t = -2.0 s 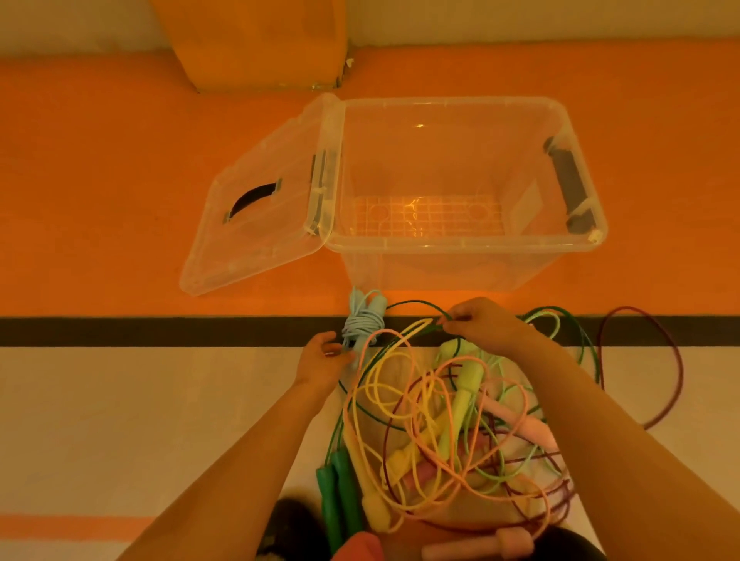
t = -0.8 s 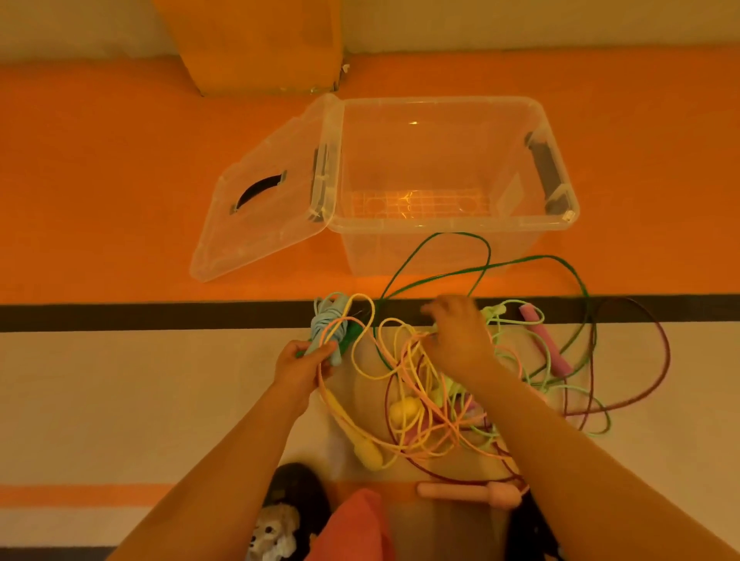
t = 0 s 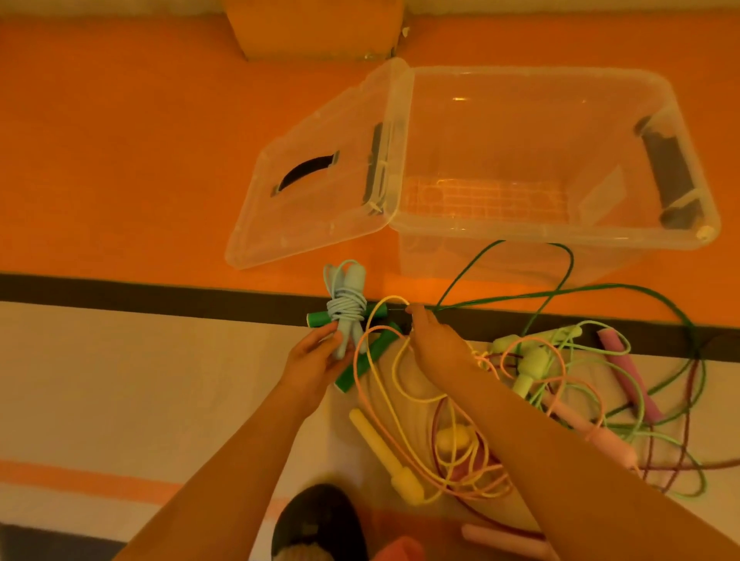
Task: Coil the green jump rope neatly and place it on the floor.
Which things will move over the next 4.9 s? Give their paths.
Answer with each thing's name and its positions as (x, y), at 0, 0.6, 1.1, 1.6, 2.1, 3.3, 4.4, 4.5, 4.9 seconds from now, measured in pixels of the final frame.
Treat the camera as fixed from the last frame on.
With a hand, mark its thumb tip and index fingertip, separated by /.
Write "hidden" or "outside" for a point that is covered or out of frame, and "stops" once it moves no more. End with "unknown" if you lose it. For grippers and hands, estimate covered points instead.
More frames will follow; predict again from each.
dark green jump rope: (368, 347) (371, 360) (366, 388) (465, 293) (518, 280) hidden hidden hidden hidden
coiled light blue jump rope: (347, 305) (342, 284) (344, 301) (388, 313) (399, 304) hidden hidden hidden hidden
left hand: (343, 337)/(344, 325) (333, 312)/(336, 301) (333, 326)/(337, 316) (374, 341)/(379, 330) (419, 344)/(389, 316) unknown
right hand: (417, 337)/(408, 310) (377, 328)/(367, 300) (398, 397)/(384, 361) (459, 312)/(465, 296) (482, 296)/(482, 282) unknown

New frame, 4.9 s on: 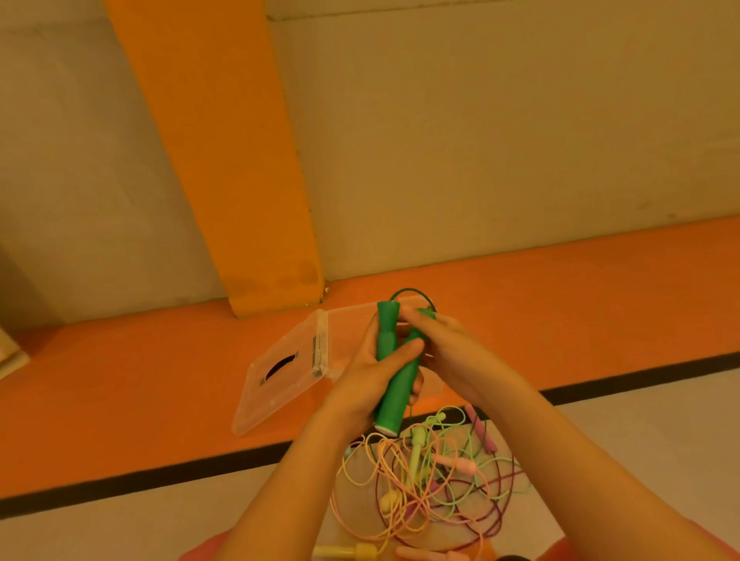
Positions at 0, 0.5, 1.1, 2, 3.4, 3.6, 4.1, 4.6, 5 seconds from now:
dark green jump rope: (399, 364) (406, 355) (398, 341) (386, 351) (362, 334) (359, 334) (392, 348) (373, 336) (352, 333)
left hand: (427, 344)/(413, 313) (436, 369)/(432, 356) (421, 356)/(439, 342) (414, 364)/(410, 360) (390, 328)/(390, 330) (386, 325)/(389, 324) (419, 360)/(419, 348) (400, 334)/(399, 332) (386, 329)/(378, 323)
right hand: (398, 316)/(386, 322) (397, 311)/(408, 325) (414, 336)/(424, 283) (436, 295)/(421, 293) (400, 398)/(390, 373) (401, 377)/(400, 383) (453, 273)/(441, 275) (401, 408)/(386, 377) (425, 321)/(417, 330)

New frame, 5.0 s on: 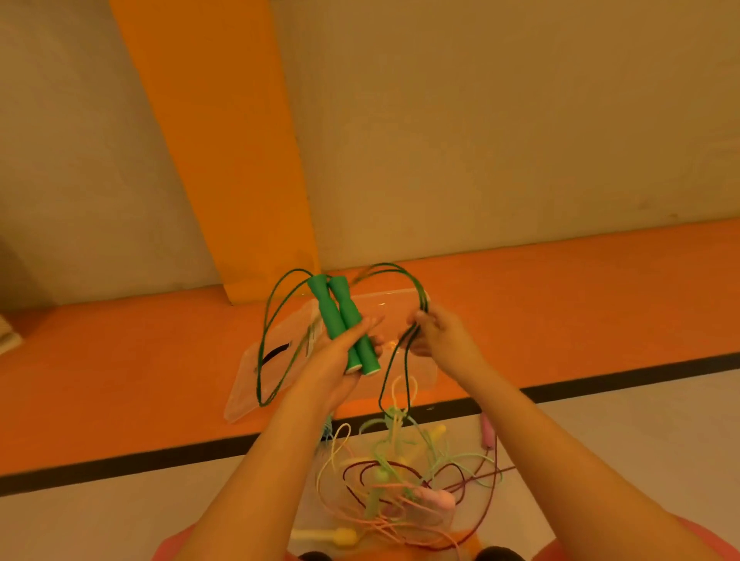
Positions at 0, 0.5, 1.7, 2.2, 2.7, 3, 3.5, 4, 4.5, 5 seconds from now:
dark green jump rope: (343, 324) (393, 337) (381, 342) (386, 331) (376, 328) (378, 327) (376, 329) (354, 317) (359, 322) (386, 324)
yellow jump rope: (370, 486) (370, 486) (409, 411) (412, 407) (407, 410) (402, 420) (405, 412) (391, 416) (340, 478) (340, 478)
pale green jump rope: (387, 463) (387, 463) (409, 440) (416, 440) (407, 443) (402, 449) (410, 457) (445, 488) stops
left hand: (378, 321)/(370, 315) (422, 346)/(423, 341) (414, 358)/(403, 348) (421, 343)/(412, 339) (411, 333)/(401, 340) (417, 335)/(397, 342) (408, 345)/(392, 336) (385, 329)/(375, 320) (392, 333)/(388, 321) (421, 336)/(423, 325)
right hand: (418, 314)/(410, 323) (444, 263)/(430, 268) (421, 298)/(411, 306) (434, 304)/(425, 309) (419, 303)/(408, 307) (413, 300)/(399, 310) (415, 306)/(403, 298) (424, 308)/(414, 316) (459, 288)/(440, 313) (422, 281)/(409, 278)

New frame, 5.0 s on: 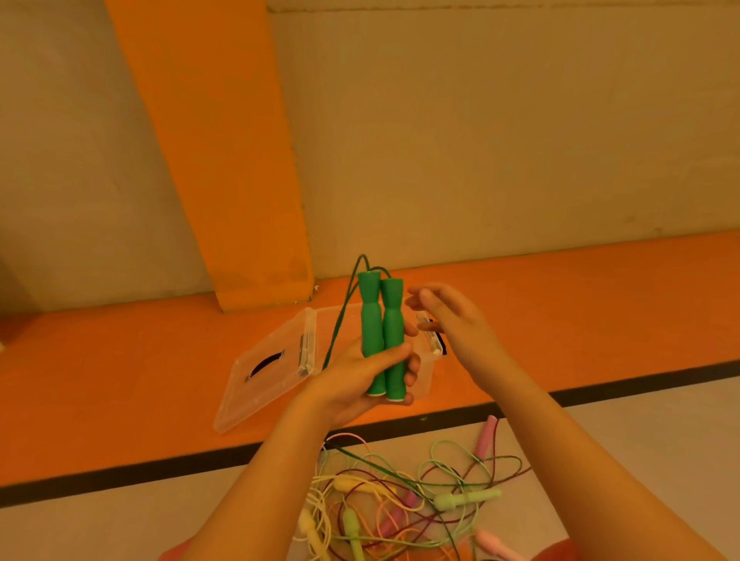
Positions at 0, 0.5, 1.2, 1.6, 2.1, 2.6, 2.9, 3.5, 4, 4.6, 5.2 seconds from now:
dark green jump rope: (383, 335) (402, 331) (319, 296) (327, 311) (404, 381) (360, 310) (334, 309) (406, 395) (424, 411) (336, 317) (428, 426)
left hand: (418, 349)/(419, 337) (430, 354)/(433, 354) (346, 291)/(348, 294) (364, 326)/(354, 318) (410, 427)/(422, 417) (393, 333)/(394, 321) (364, 315)/(357, 315) (430, 427)/(410, 425) (422, 446)/(412, 445) (355, 321)/(353, 326) (449, 458)/(432, 454)
right hand: (418, 293)/(405, 290) (464, 253)/(410, 269) (366, 345)/(375, 382) (413, 326)/(420, 331) (412, 339)/(416, 343) (408, 329)/(401, 329) (416, 340)/(416, 342) (392, 367)/(390, 364) (421, 366)/(418, 372) (419, 352)/(419, 370) (400, 391)/(401, 382)

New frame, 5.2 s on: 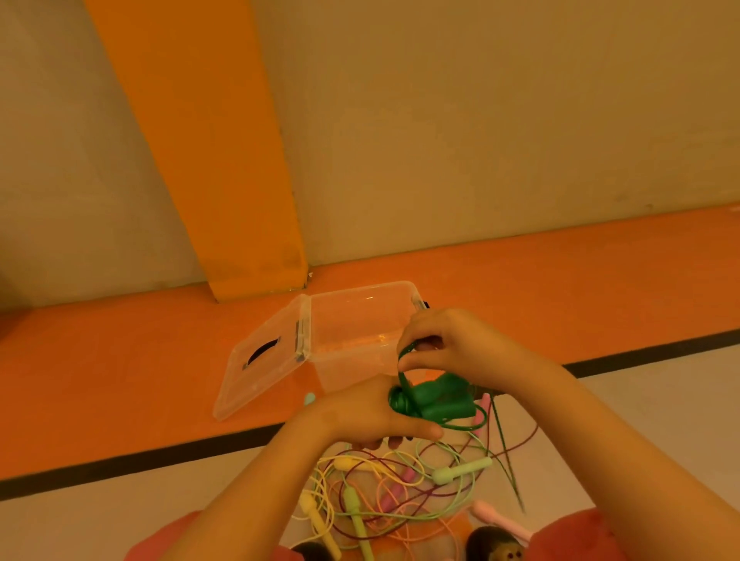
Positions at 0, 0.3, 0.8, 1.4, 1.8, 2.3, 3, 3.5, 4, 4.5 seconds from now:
dark green jump rope: (422, 400) (409, 364) (338, 296) (413, 388) (377, 335) (358, 313) (400, 412) (377, 352) (339, 327) (409, 397)
left hand: (443, 430)/(426, 427) (415, 396)/(420, 396) (353, 293)/(361, 297) (427, 397)/(415, 393) (388, 351)/(397, 361) (364, 317)/(365, 321) (406, 441)/(406, 414) (402, 366)/(401, 354) (356, 307)/(358, 316) (432, 408)/(424, 398)
right hand: (394, 367)/(395, 359) (444, 333)/(438, 333) (421, 337)/(412, 340) (399, 372)/(402, 362) (436, 320)/(435, 330) (426, 320)/(424, 321) (377, 412)/(381, 404) (413, 314)/(423, 339) (413, 340)/(409, 338) (403, 376)/(409, 368)

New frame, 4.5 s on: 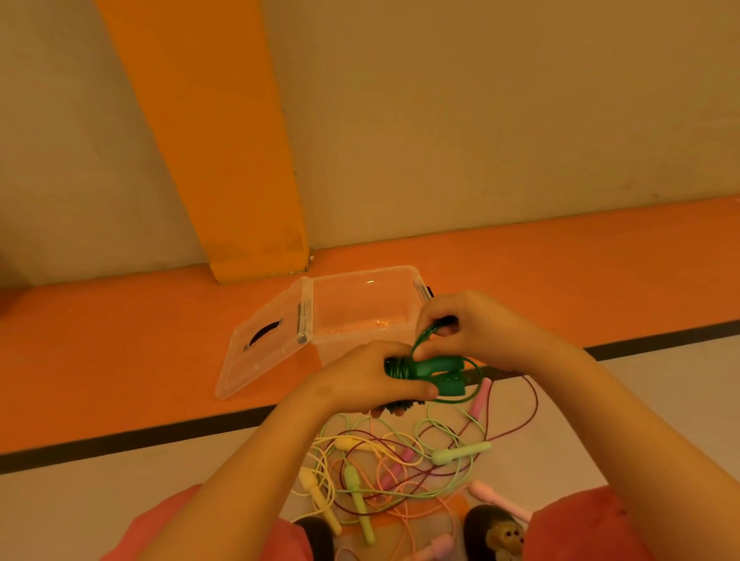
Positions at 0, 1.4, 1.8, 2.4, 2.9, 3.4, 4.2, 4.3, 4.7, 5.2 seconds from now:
dark green jump rope: (416, 377) (417, 401) (387, 326) (368, 313) (376, 316) (389, 325) (379, 325) (379, 326) (373, 325) (375, 310)
left hand: (439, 388)/(431, 379) (454, 385)/(435, 395) (399, 292)/(414, 299) (362, 284)/(384, 302) (370, 285)/(400, 308) (384, 290)/(400, 305) (372, 290)/(402, 311) (372, 291)/(401, 313) (366, 290)/(396, 310) (369, 276)/(387, 295)
right hand: (411, 356)/(417, 348) (416, 371)/(428, 359) (432, 313)/(437, 322) (428, 293)/(424, 293) (427, 285)/(433, 265) (409, 299)/(415, 275) (425, 270)/(432, 269) (425, 267)/(422, 265) (412, 274)/(416, 247) (401, 289)/(395, 265)

